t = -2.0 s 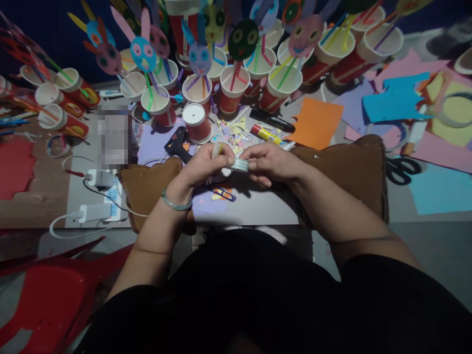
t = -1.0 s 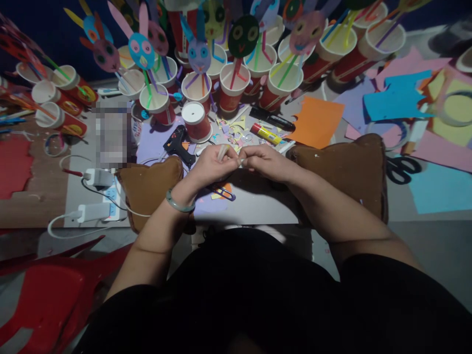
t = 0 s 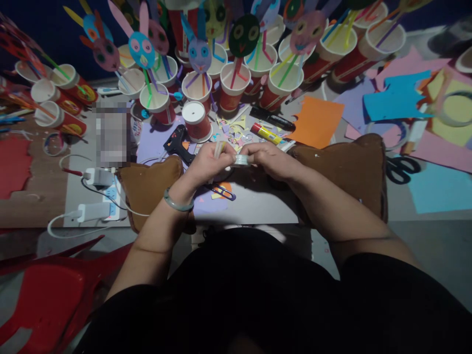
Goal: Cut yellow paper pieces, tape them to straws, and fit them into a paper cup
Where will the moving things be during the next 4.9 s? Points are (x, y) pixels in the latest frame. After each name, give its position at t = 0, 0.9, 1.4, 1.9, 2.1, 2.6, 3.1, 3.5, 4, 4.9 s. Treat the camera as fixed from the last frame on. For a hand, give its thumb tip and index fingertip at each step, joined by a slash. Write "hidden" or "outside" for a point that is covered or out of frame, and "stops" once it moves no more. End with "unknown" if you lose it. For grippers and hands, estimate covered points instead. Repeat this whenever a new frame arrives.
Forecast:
left hand: (234, 158)/(231, 159) (235, 162)/(232, 161) (240, 161)/(232, 160) (238, 159)/(233, 160) (239, 160)/(232, 159) (238, 160)/(231, 160) (247, 159)/(232, 160) (241, 152)/(235, 160) (243, 163)/(234, 163) (235, 159)/(231, 161)
right hand: (246, 162)/(243, 164) (240, 168)/(242, 166) (240, 165)/(244, 161) (244, 164)/(245, 161) (243, 166)/(243, 162) (241, 166)/(244, 163) (240, 162)/(243, 162) (257, 161)/(249, 165) (243, 161)/(243, 164) (241, 166)/(238, 165)

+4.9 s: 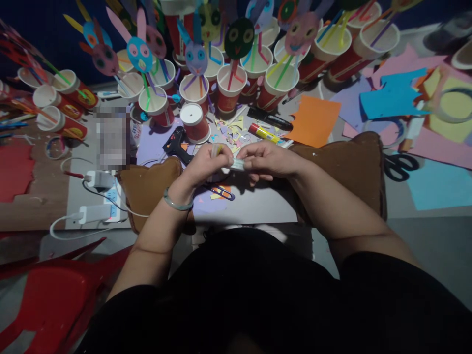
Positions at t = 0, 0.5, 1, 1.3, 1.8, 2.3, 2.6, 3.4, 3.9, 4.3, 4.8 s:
left hand: (233, 160)/(228, 161) (238, 161)/(231, 163) (234, 156)/(229, 160) (240, 163)/(232, 163) (230, 159)/(227, 160) (234, 161)/(231, 163) (239, 164)/(231, 166) (232, 157)/(227, 160) (245, 160)/(230, 163) (243, 158)/(229, 161) (240, 156)/(229, 159)
right hand: (238, 166)/(236, 165) (237, 160)/(239, 162) (248, 166)/(241, 167) (237, 162)/(239, 164) (240, 162)/(236, 162) (244, 157)/(242, 161) (235, 163)/(238, 162) (242, 167)/(237, 164) (237, 163)/(237, 165) (237, 163)/(236, 163) (237, 158)/(236, 159)

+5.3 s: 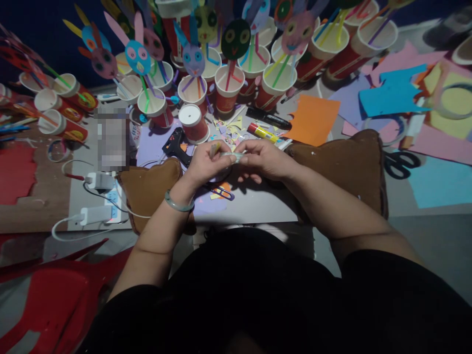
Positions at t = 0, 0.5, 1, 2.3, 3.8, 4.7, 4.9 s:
roll of clear tape: (237, 157) (236, 159) (237, 158) (235, 149) (236, 147) (238, 147) (241, 149)
bundle of yellow straw and pale sticks: (214, 151) (214, 152) (214, 151) (210, 147) (218, 156) (220, 156) (222, 158)
left hand: (241, 155)/(227, 159) (240, 155)/(227, 159) (241, 154)/(227, 159) (235, 145)/(223, 152) (241, 150)/(229, 154) (243, 151)/(230, 156) (245, 154)/(233, 158)
right hand: (233, 160)/(234, 158) (233, 161)/(233, 161) (233, 166)/(234, 162) (233, 156)/(231, 142) (243, 142)/(246, 146) (246, 142)/(245, 144) (251, 136)/(250, 139)

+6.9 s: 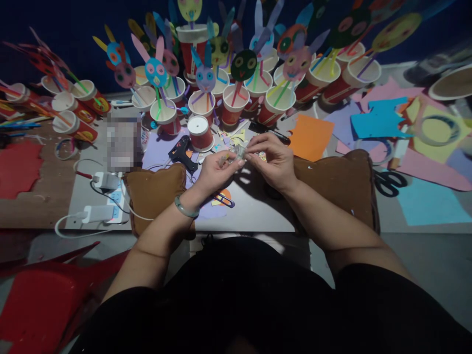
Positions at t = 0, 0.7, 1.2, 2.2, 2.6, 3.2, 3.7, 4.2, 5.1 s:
roll of clear tape: (240, 152) (246, 155) (244, 156) (247, 158) (248, 158) (248, 162) (249, 166) (246, 166) (243, 168)
left hand: (247, 160)/(239, 164) (249, 164)/(242, 162) (247, 159)/(241, 161) (249, 165)/(242, 168) (248, 166)/(243, 167) (248, 164)/(246, 150) (252, 171)/(245, 169) (252, 172)/(242, 175) (246, 159)/(238, 156)
right hand: (244, 155)/(244, 154) (268, 130)/(268, 137) (262, 140)/(266, 141) (275, 125)/(278, 128) (271, 128)/(280, 131) (256, 151)/(267, 147) (249, 162)/(259, 153) (245, 167)/(253, 151) (236, 175)/(241, 166)

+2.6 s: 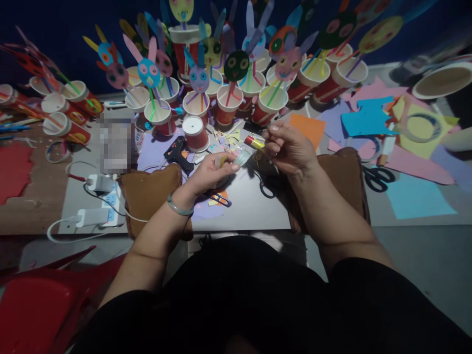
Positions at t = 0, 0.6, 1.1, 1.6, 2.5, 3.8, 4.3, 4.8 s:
roll of clear tape: (242, 157) (243, 161) (243, 165) (240, 165) (237, 167) (253, 158) (251, 161) (249, 164)
bundle of yellow straw and pale sticks: (221, 161) (221, 160) (223, 166) (221, 167) (213, 161) (223, 174) stops
left hand: (242, 165)/(237, 166) (242, 163)/(240, 149) (246, 170)/(240, 168) (246, 170)/(237, 174) (240, 158)/(233, 155) (232, 159)/(235, 157) (236, 153)/(236, 157) (237, 155)/(235, 158)
right hand: (264, 127)/(273, 130) (250, 149)/(260, 146) (243, 161)/(253, 152) (240, 166)/(247, 150) (231, 175)/(235, 165) (251, 142)/(252, 146) (246, 153)/(244, 154) (244, 152)/(245, 153)

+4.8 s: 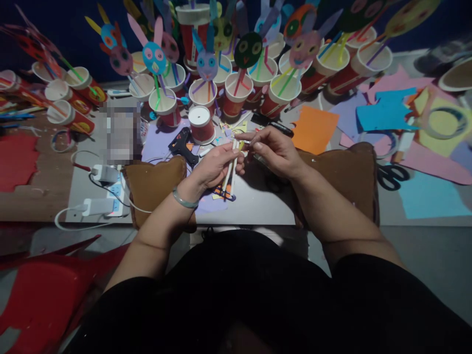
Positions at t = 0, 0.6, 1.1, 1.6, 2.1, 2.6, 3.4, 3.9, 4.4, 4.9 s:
bundle of yellow straw and pale sticks: (230, 170) (227, 167) (227, 168) (228, 167) (227, 167) (227, 163) (228, 160) (232, 161) (237, 167) (238, 171)
left hand: (246, 148)/(243, 151) (246, 146)/(243, 148) (245, 147)/(241, 152) (247, 145)/(245, 151) (246, 144)/(245, 152) (243, 146)/(242, 156) (242, 150)/(242, 157) (244, 155)/(245, 160) (251, 163)/(251, 171) (253, 169)/(253, 177)
right hand: (254, 145)/(253, 146) (256, 144)/(254, 145) (253, 147)/(252, 149) (255, 145)/(253, 147) (257, 146)/(256, 148) (256, 146)/(255, 148) (256, 143)/(250, 144) (251, 144)/(242, 139) (250, 152)/(240, 151) (253, 157)/(242, 156)

